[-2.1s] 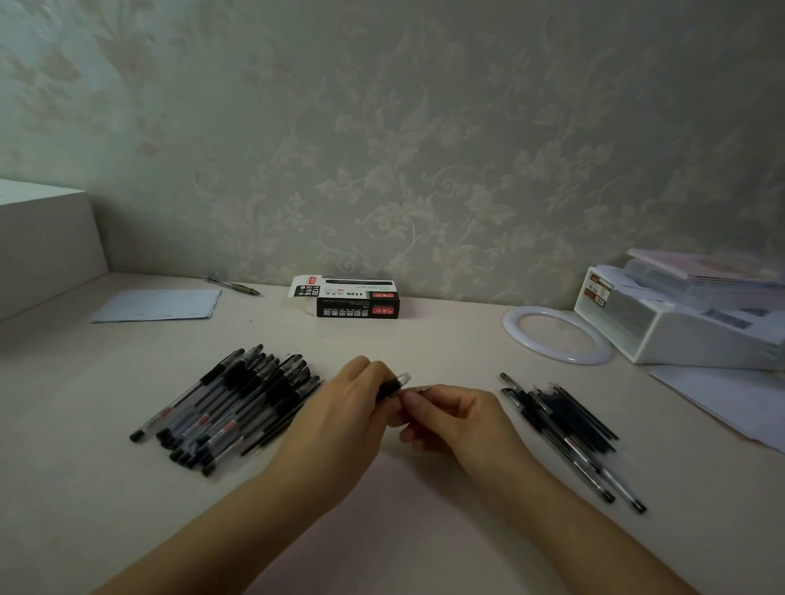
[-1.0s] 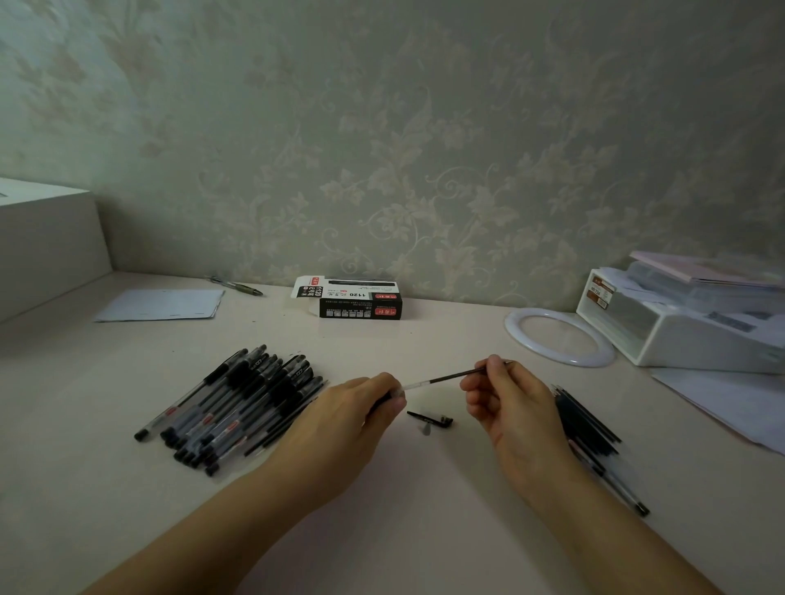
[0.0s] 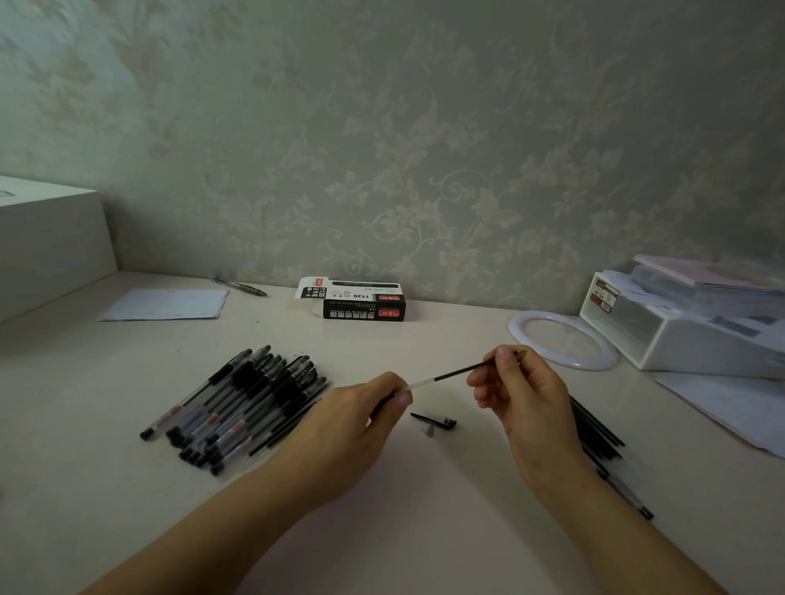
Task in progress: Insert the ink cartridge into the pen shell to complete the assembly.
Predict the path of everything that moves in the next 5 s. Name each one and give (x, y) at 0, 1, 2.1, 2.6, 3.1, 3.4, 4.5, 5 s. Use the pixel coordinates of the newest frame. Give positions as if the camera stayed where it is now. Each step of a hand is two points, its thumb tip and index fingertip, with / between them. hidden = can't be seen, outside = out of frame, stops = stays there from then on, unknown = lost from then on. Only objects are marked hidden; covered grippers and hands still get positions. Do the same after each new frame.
clear pen barrel with black grip: (379, 407) (374, 417) (383, 406) (383, 404) (380, 402) (382, 400) (383, 401) (356, 386)
black ink refill: (461, 371) (470, 369) (469, 366) (483, 366) (481, 370) (483, 366) (460, 378) (386, 367)
small silver pen tip cone: (429, 432) (429, 432) (429, 432) (429, 432) (429, 432) (429, 432) (429, 432) (425, 416)
left hand: (410, 392)/(409, 407) (414, 389)/(437, 403) (408, 388)/(423, 404) (413, 396)/(420, 401) (407, 392)/(414, 407) (415, 399)/(417, 404) (423, 400)/(426, 402) (387, 374)/(391, 378)
right hand: (501, 350)/(481, 366) (511, 344)/(491, 359) (511, 341)/(490, 359) (457, 371)/(445, 373) (456, 372)/(444, 375) (459, 371)/(448, 374) (425, 392)/(424, 363) (414, 437)/(420, 422)

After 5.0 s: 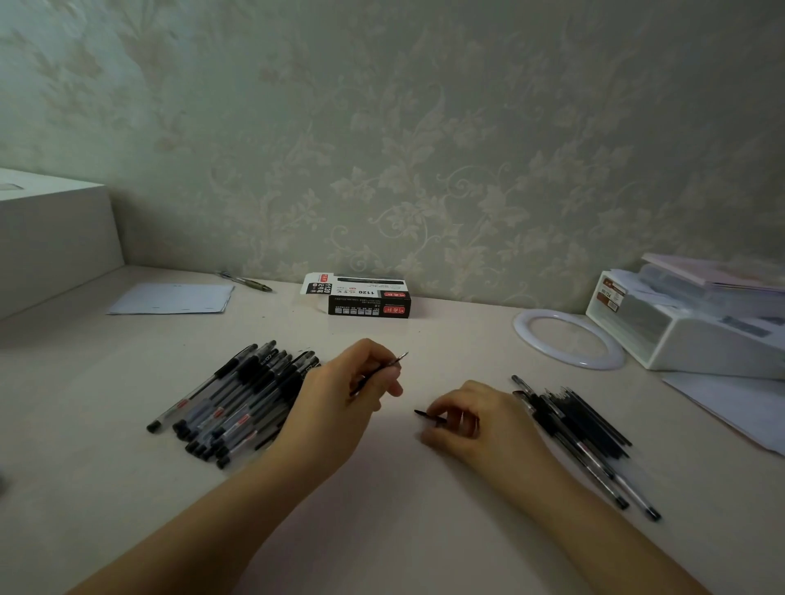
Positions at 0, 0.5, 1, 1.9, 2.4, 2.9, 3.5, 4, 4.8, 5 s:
clear pen barrel with black grip: (362, 382) (375, 408) (380, 413) (392, 410) (392, 409) (389, 405) (369, 404) (385, 414) (376, 387) (296, 343)
black ink refill: (392, 363) (410, 400) hidden hidden hidden hidden hidden hidden hidden hidden
clear pen cap with black clip: (433, 418) (433, 418) (433, 418) (433, 418) (433, 418) (433, 418) (445, 413) (430, 412) (413, 374) (321, 324)
small silver pen tip cone: (432, 412) (428, 396) (419, 403) (427, 408) (421, 405) (423, 403) (406, 402) hidden hidden hidden
left hand: (393, 370)/(397, 374) (407, 405)/(411, 407) (414, 412)/(420, 411) (421, 411)/(419, 406) (419, 411)/(420, 403) (419, 409)/(415, 408) (395, 401)/(399, 401) (411, 420)/(400, 405) (398, 386)/(387, 381) (305, 333)/(299, 335)
right hand: (420, 433)/(425, 419) (429, 402)/(425, 391) (421, 410)/(415, 399) (429, 390)/(433, 428) (419, 403)/(422, 407) (425, 403)/(424, 417) (435, 420)/(436, 419) (422, 418)/(414, 413) (421, 401)/(421, 370) (448, 392)/(443, 375)

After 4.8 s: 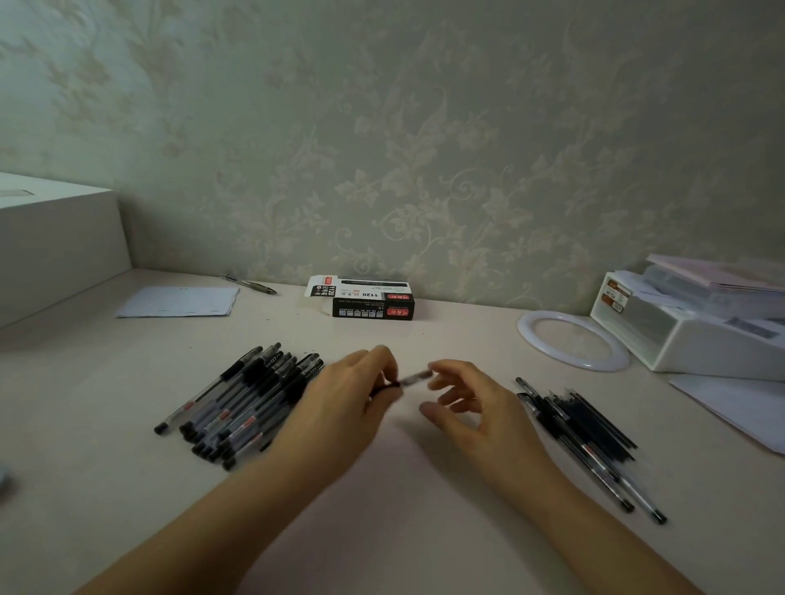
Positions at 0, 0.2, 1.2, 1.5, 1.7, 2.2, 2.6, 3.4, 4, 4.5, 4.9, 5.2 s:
clear pen barrel with black grip: (380, 389) (301, 346) hidden hidden hidden hidden hidden hidden hidden hidden hidden hidden
clear pen cap with black clip: (417, 377) (325, 327) hidden hidden hidden hidden hidden hidden hidden hidden hidden hidden
clear pen barrel with black grip: (584, 462) (584, 462) (510, 418) (488, 405) (423, 445) (407, 411) (393, 393) (402, 409) (403, 405) (406, 408) (407, 406) (398, 401)
clear pen cap with black clip: (527, 404) (527, 403) (523, 403) (466, 383) (455, 381) (429, 401) (458, 395) hidden hidden hidden hidden (445, 411)
small silver pen tip cone: hidden hidden hidden hidden hidden hidden (410, 383) (426, 407) (426, 407) (426, 406) (426, 406) (455, 388)
left hand: (402, 388)/(391, 383) (310, 335)/(303, 337) (383, 377)/(374, 368) (409, 398)/(406, 402) (432, 397)/(421, 412) (431, 406)/(407, 416) (411, 391)/(390, 394) (423, 409)/(422, 408) (419, 403)/(417, 414) (425, 406)/(424, 414) (425, 405)/(424, 413) (412, 397)/(416, 401)
right hand: (425, 403)/(425, 372) (451, 394)/(447, 377) (519, 394)/(536, 399) (469, 382)/(478, 398) (445, 377)/(441, 399) (426, 395)/(425, 411) (455, 394)/(460, 391) (429, 399)/(428, 416) (422, 408)/(423, 388) (429, 404)/(426, 412) (430, 403)/(428, 410) (451, 390)/(449, 386)

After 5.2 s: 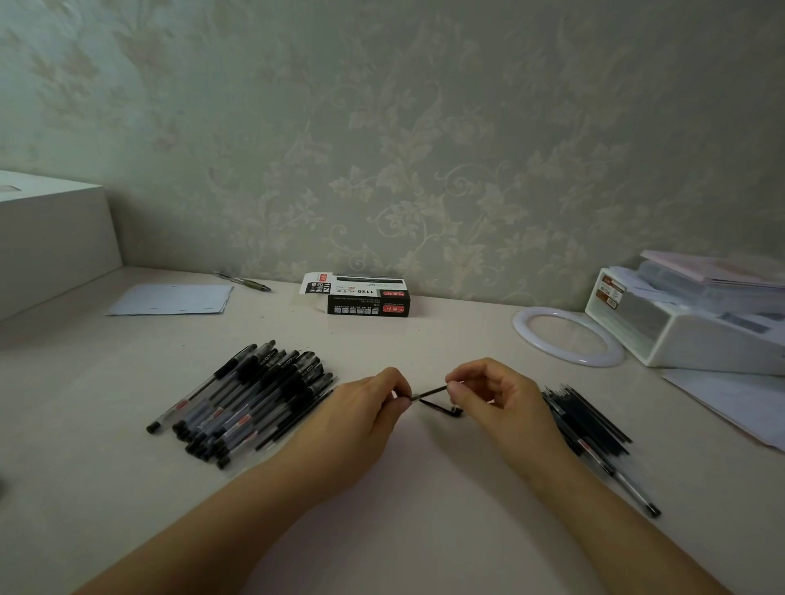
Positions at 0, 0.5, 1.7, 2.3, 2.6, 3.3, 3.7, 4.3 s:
clear pen barrel with black grip: (394, 397) (393, 400) (330, 365) (315, 383) (340, 385) (413, 389) (400, 391) (398, 397)
small silver pen tip cone: (451, 384) hidden (445, 422) stops
black ink refill: (429, 393) (426, 391) (499, 379) hidden hidden hidden hidden hidden
black ink refill: hidden hidden hidden (330, 394) (331, 393) (434, 380) (443, 380) (477, 371)
left hand: (408, 394)/(412, 398) (403, 394)/(422, 389) (346, 362)/(334, 362) (317, 384)/(307, 390) (318, 379)/(312, 389) (425, 382)/(414, 382) (418, 388)/(409, 393) (424, 392)/(420, 399)
right hand: (447, 386)/(445, 383) (446, 418)/(439, 417) (501, 381)/(505, 394) (496, 383)/(499, 382) (476, 387)/(477, 388) (430, 390)/(421, 387) (473, 358)/(458, 371) (483, 360)/(466, 370)

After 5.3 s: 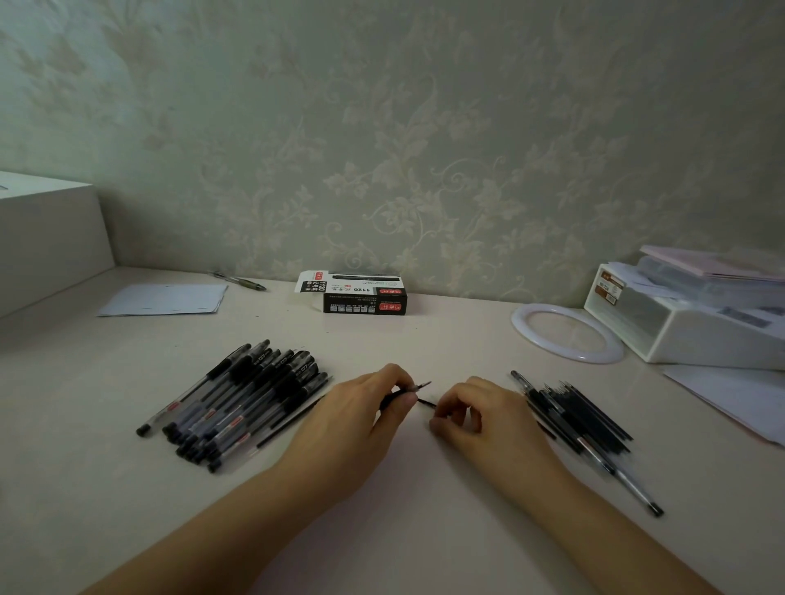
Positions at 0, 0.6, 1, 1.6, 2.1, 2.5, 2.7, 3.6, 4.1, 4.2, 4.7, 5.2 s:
clear pen barrel with black grip: (389, 400) (392, 411) (399, 409) (399, 411) (398, 405) (395, 403) (385, 401) (385, 406) (384, 407) (385, 407) (217, 377) (214, 389)
clear pen cap with black clip: (428, 404) (428, 404) (428, 404) (428, 404) (428, 404) (428, 404) (428, 404) (425, 404) (421, 406) (422, 406) (273, 335) (266, 354)
small silver pen tip cone: (437, 420) (423, 402) (424, 406) (428, 406) (425, 403) (429, 399) (419, 395) hidden hidden hidden hidden hidden
left hand: (417, 393)/(415, 394) (418, 405)/(428, 406) (413, 407)/(427, 405) (420, 415)/(431, 407) (417, 408)/(426, 406) (417, 404)/(424, 401) (404, 395)/(411, 394) (407, 404)/(417, 398) (410, 404)/(414, 406) (411, 403)/(415, 403) (261, 337)/(259, 339) (263, 352)/(258, 353)
right hand: (431, 423)/(436, 424) (426, 407)/(422, 399) (425, 399)/(425, 415) (432, 387)/(433, 423) (425, 400)/(428, 414) (435, 383)/(438, 407) (440, 404)/(446, 394) (435, 403)/(430, 397) (424, 406)/(420, 397) (425, 405)/(421, 397) (438, 387)/(430, 386) (450, 389)/(442, 384)

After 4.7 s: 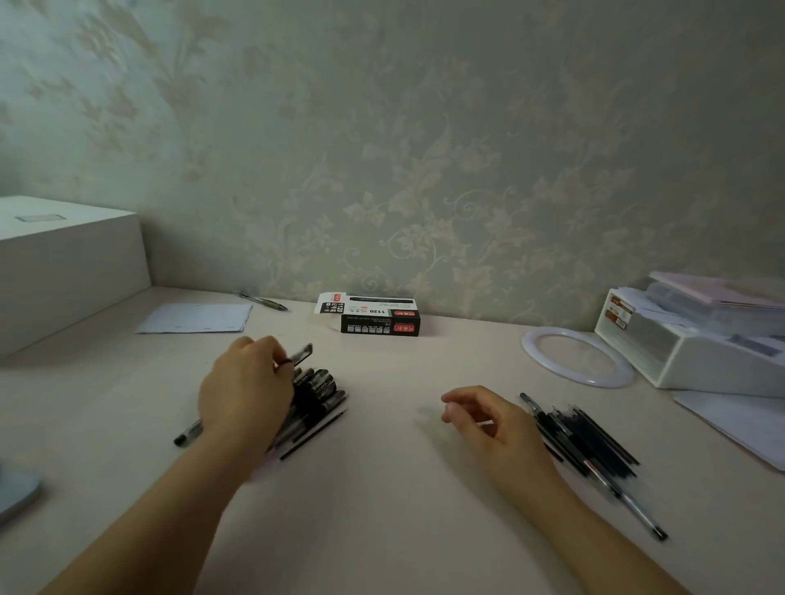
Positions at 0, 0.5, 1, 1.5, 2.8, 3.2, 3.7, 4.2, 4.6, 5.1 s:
clear pen cap with black clip: (299, 356) (293, 372) hidden hidden hidden hidden hidden hidden hidden hidden
clear pen barrel with black grip: (575, 449) (575, 449) hidden hidden (408, 415) (411, 418) (404, 415) (400, 408) (405, 415) (416, 413)
clear pen cap with black clip: (530, 402) (530, 402) (530, 398) (523, 388) (429, 404) (431, 406) (435, 399) (439, 416) (441, 423) (441, 423)
left hand: (286, 357)/(283, 358) (287, 371)/(281, 371) (428, 423)/(425, 423) (422, 419)/(425, 426) (429, 415)/(412, 426) (432, 415)/(408, 429) (432, 411)/(395, 427) (414, 409)/(405, 410) (425, 414)/(423, 412) (422, 409)/(425, 425)
right hand: (449, 407)/(442, 406) (460, 409)/(452, 404) (528, 392)/(543, 400) (525, 381)/(535, 386) (423, 397)/(428, 417) (425, 396)/(429, 418) (437, 390)/(435, 405) (444, 415)/(446, 417) (434, 395)/(433, 408) (432, 406)/(431, 411)

